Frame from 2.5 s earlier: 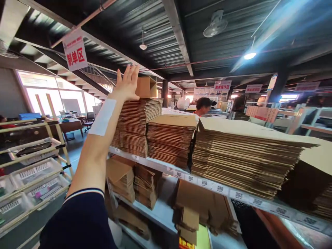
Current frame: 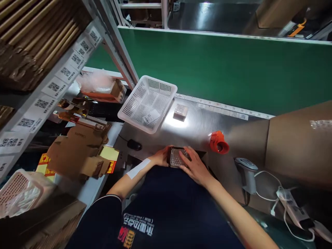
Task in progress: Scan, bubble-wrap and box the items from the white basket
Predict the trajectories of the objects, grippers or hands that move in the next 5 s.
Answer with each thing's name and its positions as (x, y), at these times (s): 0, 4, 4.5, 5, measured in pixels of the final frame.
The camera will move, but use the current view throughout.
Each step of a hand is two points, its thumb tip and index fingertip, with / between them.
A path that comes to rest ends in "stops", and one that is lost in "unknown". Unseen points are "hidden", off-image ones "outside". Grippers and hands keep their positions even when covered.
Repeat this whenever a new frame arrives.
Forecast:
bubble-wrapped item: (178, 158) (176, 149) (176, 149) hidden
small open cardboard box: (184, 158) hidden (182, 152) (181, 153)
right hand: (181, 165)/(179, 153) (203, 155)/(202, 151) (189, 153)/(194, 146) (193, 165)/(190, 154)

